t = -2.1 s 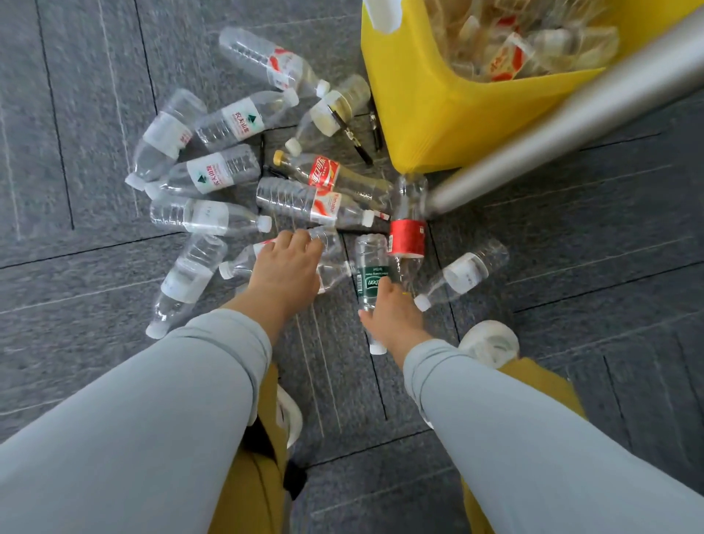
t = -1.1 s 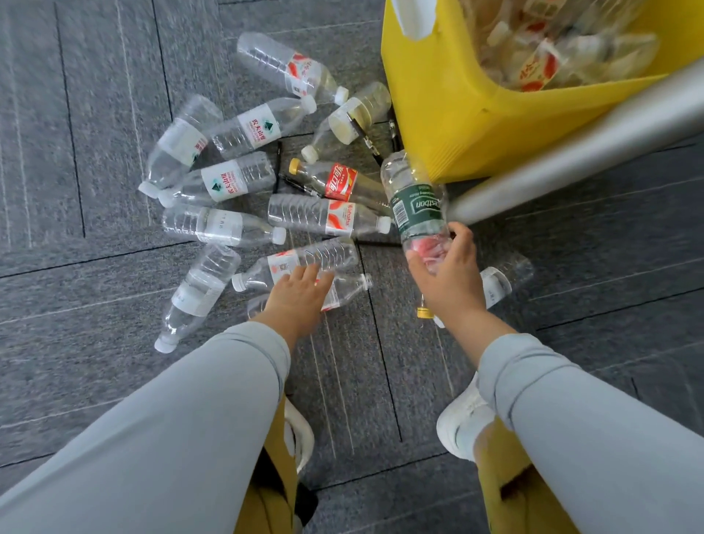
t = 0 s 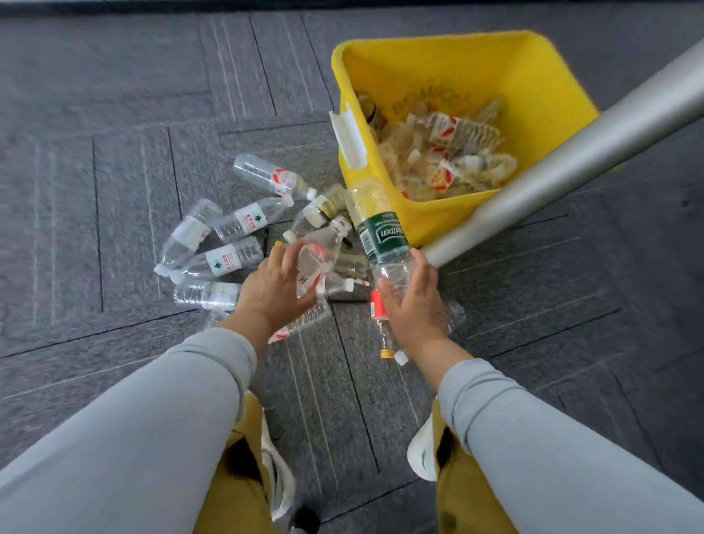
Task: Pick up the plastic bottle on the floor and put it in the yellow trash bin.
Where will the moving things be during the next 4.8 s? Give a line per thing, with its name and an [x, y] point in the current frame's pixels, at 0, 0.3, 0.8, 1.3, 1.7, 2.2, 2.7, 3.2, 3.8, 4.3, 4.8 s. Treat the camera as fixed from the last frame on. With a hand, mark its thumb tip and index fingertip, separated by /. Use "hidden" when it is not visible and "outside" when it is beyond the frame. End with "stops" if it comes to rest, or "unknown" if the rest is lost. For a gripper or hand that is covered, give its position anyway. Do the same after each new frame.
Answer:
green-label plastic bottle: [383, 237] [421, 141] [418, 165] stops
clear bottle with red-and-white label: [313, 261] [328, 180] [476, 28] [639, 127] [639, 127] hidden hidden hidden hidden hidden hidden
red-label bottle with yellow cap: [381, 306] [381, 306] [381, 306] [381, 306] [381, 306] [381, 306] [381, 306] [381, 306] [378, 303] [370, 288] [343, 244]
small clear bottle with white label: [451, 317] [451, 317] [451, 317] [451, 317] [451, 317] [451, 317] [434, 324] [438, 318] [446, 314] [452, 307] [423, 247]
left hand: [320, 285]/[301, 238] [338, 228]/[308, 176] [413, 147]/[401, 70] [483, 174]/[490, 109] [452, 281]/[447, 236] [400, 307]/[399, 274] [376, 319]/[379, 286] [376, 317]/[381, 286] [399, 344]/[406, 315] [386, 324]/[386, 280] [337, 297]/[344, 237]
right hand: [383, 276]/[413, 245] [422, 175]/[469, 135] [487, 180]/[520, 135] [542, 232]/[566, 190] [505, 301]/[527, 260] [453, 332]/[470, 306] [416, 329]/[453, 316] [418, 332]/[461, 322] [428, 335]/[459, 319] [442, 330]/[468, 309] [410, 293]/[443, 256]

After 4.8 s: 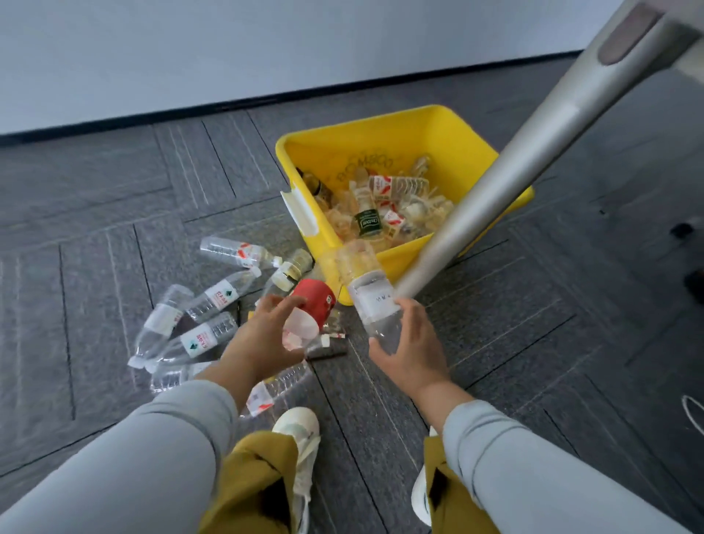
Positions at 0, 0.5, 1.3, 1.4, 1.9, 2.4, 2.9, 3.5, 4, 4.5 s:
red-label bottle with yellow cap: [311, 303] [310, 206] [397, 198] stops
small clear bottle with white label: [373, 295] [366, 172] hidden hidden hidden hidden hidden hidden hidden hidden
ribbed bottle with red-and-white label: [267, 393] [267, 393] [267, 393] [267, 393] [267, 393] [267, 393] [267, 393] [263, 397] [235, 344] [200, 336]
clear bottle with white label: [187, 433] [187, 433] [187, 433] [187, 433] [187, 433] [187, 433] [187, 433] [187, 433] [178, 438] [198, 419]
left hand: [306, 355]/[304, 299] [294, 242]/[290, 177] [263, 242]/[242, 192] [226, 262]/[206, 213] [110, 311]/[94, 273] [97, 361]/[88, 339] [150, 375]/[148, 359] [183, 382]/[177, 367] [172, 418]/[157, 389] [197, 433]/[170, 402]
right hand: [370, 338]/[393, 300] [383, 218]/[408, 179] [378, 253]/[394, 202] [348, 270]/[366, 213] [226, 296]/[240, 248] [174, 339]/[183, 308] [241, 372]/[237, 349] [275, 406]/[260, 380] [233, 362]/[243, 335] [195, 354]/[211, 320]

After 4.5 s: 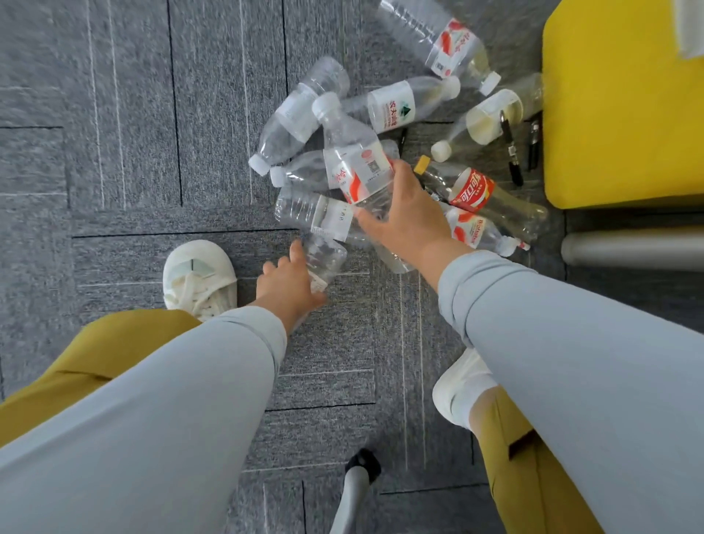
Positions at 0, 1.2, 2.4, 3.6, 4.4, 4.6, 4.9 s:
ribbed bottle with red-and-white label: [363, 176] hidden outside outside outside outside hidden
clear bottle with white label: [317, 270] outside outside stops
clear bottle with white label: [331, 218] [331, 218] [331, 218] [345, 188] [362, 70] outside outside
ribbed bottle with red-and-white label: [466, 229] [466, 229] [466, 229] [430, 226] [433, 187] [464, 147] outside

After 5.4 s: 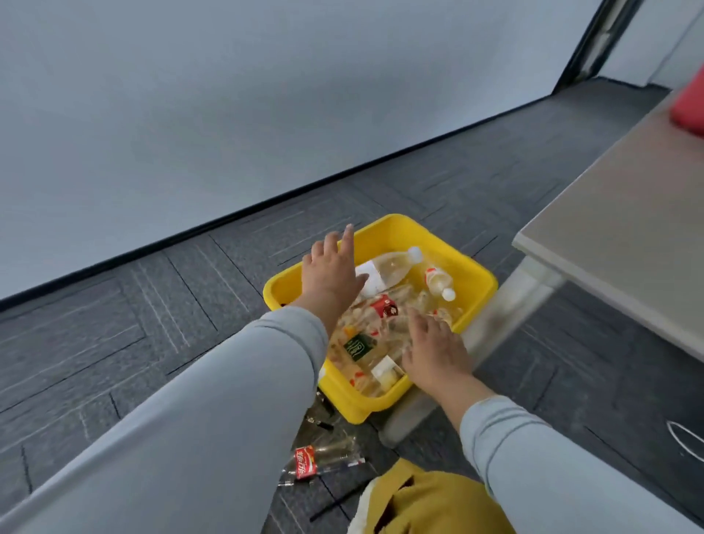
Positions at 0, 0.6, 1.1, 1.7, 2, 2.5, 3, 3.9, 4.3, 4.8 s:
clear bottle with white label: [376, 274] [413, 321] stops
water bottle with green mountain logo: [212, 516] [212, 516] [212, 516] [225, 524] [235, 494] [238, 456] [192, 409] [368, 268] [327, 317] [327, 317]
Coca-Cola bottle with yellow cap: [310, 460] [310, 460] [310, 460] [310, 460] [307, 465] [318, 465] [285, 426] [367, 303] [396, 260] [396, 260]
left hand: [368, 269]/[347, 219] [227, 406]/[216, 379] [206, 489]/[196, 467] outside/[213, 492] [242, 505]/[223, 466] [243, 465]/[219, 435] [203, 417]/[164, 402] [357, 268]/[345, 219] [249, 339]/[239, 305] [148, 437]/[138, 413]
right hand: [404, 343]/[409, 300] [294, 419]/[296, 381] [257, 462]/[254, 437] [280, 474]/[276, 447] [291, 472]/[286, 443] [310, 477]/[301, 443] [266, 443]/[272, 396] [396, 318]/[404, 281] [324, 341]/[332, 310] [227, 421]/[224, 393]

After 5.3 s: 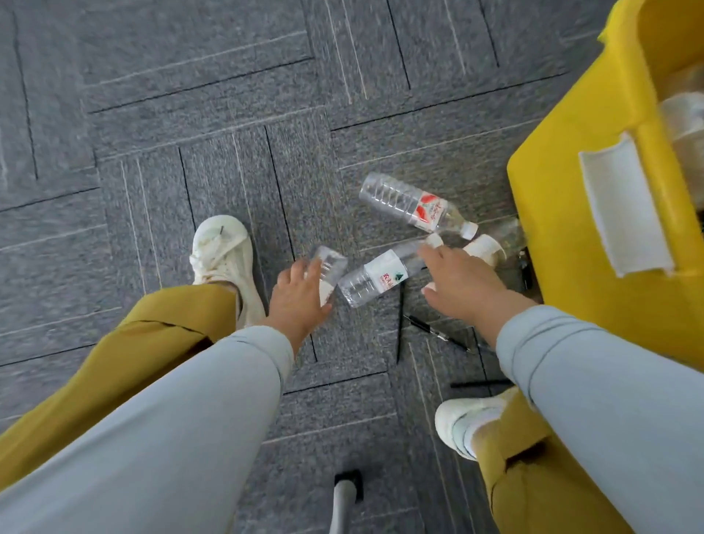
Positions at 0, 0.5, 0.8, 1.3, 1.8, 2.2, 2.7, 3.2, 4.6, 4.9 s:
water bottle with white printed label: [322, 282] [334, 271] [331, 249] [330, 238] [361, 127] outside outside outside stops
water bottle with green mountain logo: [385, 271] [385, 271] [390, 278] [404, 273] [480, 231] outside outside outside stops
ribbed bottle with red-and-white label: [419, 207] [419, 207] [419, 207] [419, 207] [419, 207] [419, 207] [419, 207] [419, 207] [438, 210] [455, 204]
yellowish bottle with white label: [486, 249] [486, 249] [486, 249] [486, 249] [486, 249] [486, 249] [486, 249] [486, 249] [505, 269] [504, 266]
left hand: [332, 303]/[314, 257] [340, 288]/[322, 240] [342, 261]/[320, 211] [344, 254]/[320, 208] [398, 148]/[351, 55] outside unknown
right hand: [421, 283]/[420, 245] [415, 278]/[413, 247] [421, 277]/[389, 237] [422, 292]/[419, 251] [513, 277]/[548, 209] unknown

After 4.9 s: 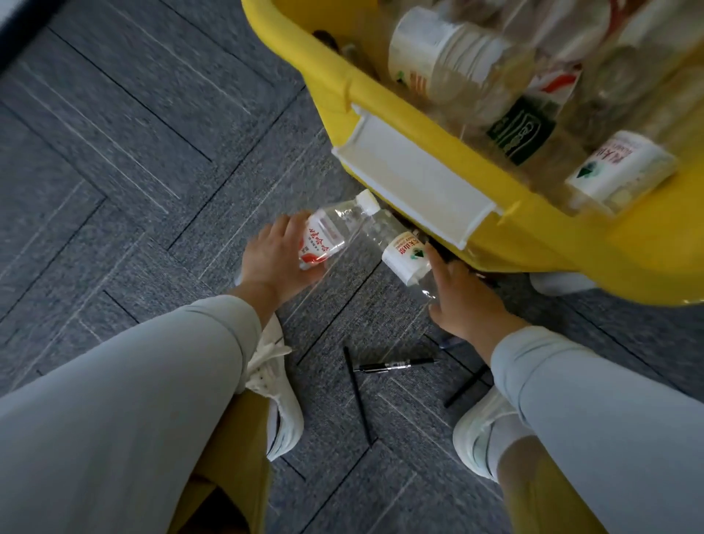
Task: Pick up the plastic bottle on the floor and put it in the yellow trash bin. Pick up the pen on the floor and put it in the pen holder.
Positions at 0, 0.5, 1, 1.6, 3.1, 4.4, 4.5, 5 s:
ribbed bottle with red-and-white label: [313, 240] [188, 212] hidden hidden hidden hidden hidden hidden
yellowish bottle with white label: [407, 257] [394, 312] hidden hidden hidden hidden hidden hidden
thin black pen: [357, 395] [357, 395] [357, 395] [357, 395] [358, 396] [374, 313] [371, 305] [361, 270]
black gel pen with clear barrel: [394, 364] [394, 364] [394, 364] [394, 364] [394, 364] [377, 303] [374, 297] [368, 267]
thin black pen: [466, 386] [466, 386] [466, 386] [466, 386] [472, 375] [468, 328] [462, 328] [443, 275]
blue pen with white-and-red label: [451, 342] [451, 342] [451, 342] [451, 342] [451, 342] [465, 350] [459, 342] [445, 288]
left hand: [324, 265]/[305, 213] [201, 265]/[114, 160] unknown
right hand: [430, 300]/[429, 241] [452, 390]/[430, 289] unknown

